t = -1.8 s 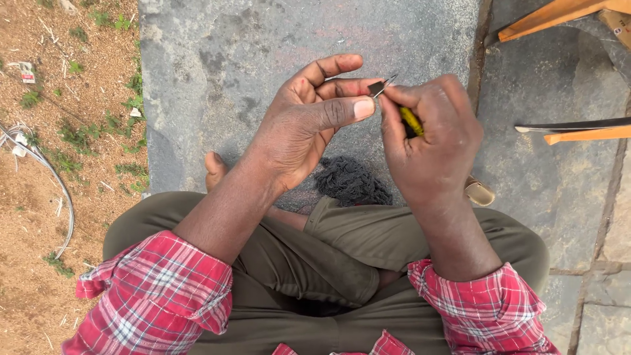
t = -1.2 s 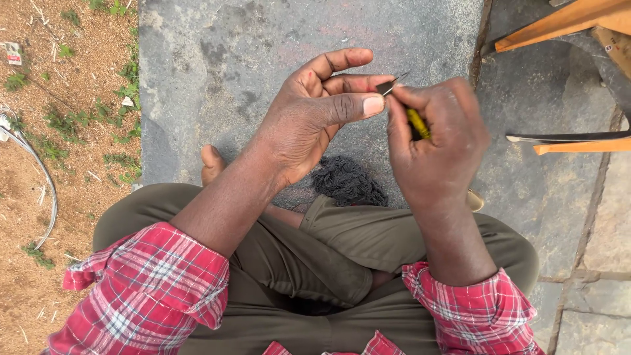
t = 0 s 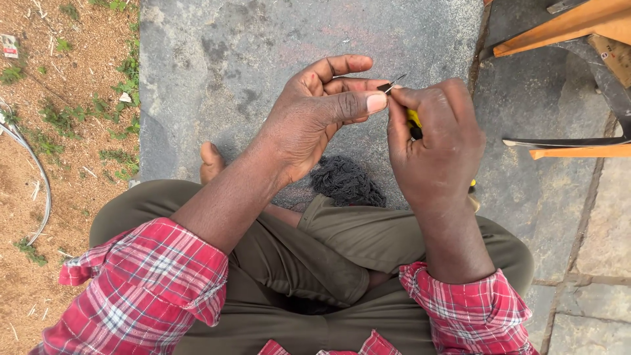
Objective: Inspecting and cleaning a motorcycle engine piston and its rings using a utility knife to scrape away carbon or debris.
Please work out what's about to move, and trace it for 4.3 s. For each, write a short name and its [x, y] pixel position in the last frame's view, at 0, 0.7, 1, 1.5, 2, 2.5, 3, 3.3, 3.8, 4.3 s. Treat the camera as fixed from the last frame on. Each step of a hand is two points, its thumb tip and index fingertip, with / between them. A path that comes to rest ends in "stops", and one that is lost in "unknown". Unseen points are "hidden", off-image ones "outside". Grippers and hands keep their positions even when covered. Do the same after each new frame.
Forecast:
yellow utility knife: [414, 120] [417, 121] [414, 122] [418, 124] [410, 124] [404, 128] [395, 134] [392, 136] [392, 131] [391, 130]
left hand: [370, 101]/[366, 62] [367, 106]/[368, 56] [369, 109]/[371, 56] [370, 106]/[368, 54] [369, 101]/[366, 61] [385, 105]/[368, 69] [385, 100]/[357, 70] [382, 99]/[353, 72] [385, 100]/[351, 73] [380, 102]/[349, 76]
right hand: [386, 105]/[396, 105] [389, 102]/[399, 104] [387, 103]/[399, 107] [391, 101]/[401, 105] [390, 102]/[398, 104] [388, 106]/[400, 117] [376, 110]/[387, 124] [371, 113]/[381, 119] stops

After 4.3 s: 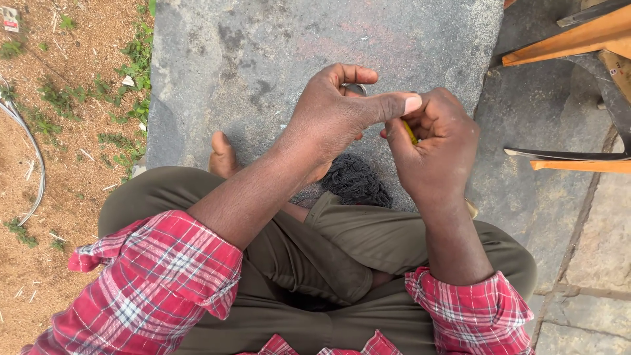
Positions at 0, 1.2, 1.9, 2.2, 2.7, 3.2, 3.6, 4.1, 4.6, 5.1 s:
yellow utility knife: [409, 133] [412, 126] [408, 130] [411, 129] [410, 131] [406, 133] [401, 126] [398, 126] [395, 129] [397, 131]
left hand: [402, 104]/[368, 77] [394, 99]/[364, 78] [395, 97]/[361, 79] [395, 94]/[361, 77] [398, 96]/[361, 76] [397, 96]/[360, 75] [390, 94]/[358, 79] [387, 91]/[359, 78] [392, 94]/[360, 79] [392, 96]/[363, 77]
right hand: [389, 111]/[400, 117] [394, 110]/[408, 120] [388, 112]/[401, 118] [388, 111]/[399, 117] [388, 112]/[400, 120] [384, 113]/[397, 117] [381, 109]/[392, 114] stops

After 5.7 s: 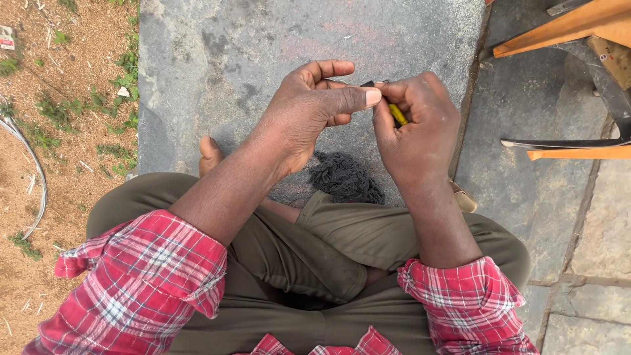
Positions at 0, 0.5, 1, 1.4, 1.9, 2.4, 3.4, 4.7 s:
yellow utility knife: [397, 114] [402, 113] [404, 112] [397, 117] [406, 115] [398, 118] [410, 112] [397, 118]
thin metal piston ring: [379, 85] [378, 83] [379, 82] [378, 85] [366, 93] [390, 87] [384, 80] [381, 78]
left hand: [365, 95]/[349, 68] [361, 91]/[347, 59] [360, 92]/[348, 56] [364, 99]/[352, 53] [356, 114]/[376, 66] [384, 103]/[378, 81] [366, 95]/[351, 34] [366, 95]/[348, 36]

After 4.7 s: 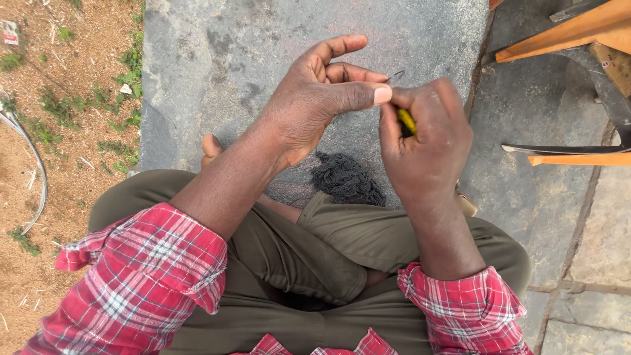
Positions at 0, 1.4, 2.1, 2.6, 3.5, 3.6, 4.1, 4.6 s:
yellow utility knife: [406, 120] [410, 117] [408, 120] [409, 117] [404, 122] [418, 115] [414, 114] [402, 121]
thin metal piston ring: [390, 80] [391, 82] [389, 81] [390, 82] [383, 94] [384, 90] [385, 82] [366, 105]
left hand: [376, 97]/[358, 38] [377, 93]/[355, 49] [374, 91]/[356, 47] [373, 98]/[360, 44] [369, 107]/[370, 42] [370, 106]/[370, 41] [374, 94]/[359, 49] [376, 88]/[352, 56]
right hand: [382, 100]/[393, 106] [380, 100]/[391, 104] [384, 99]/[394, 101] [385, 96]/[395, 100] [384, 98]/[395, 100] [388, 96]/[399, 98] [385, 99]/[395, 101] [371, 107]/[382, 108]

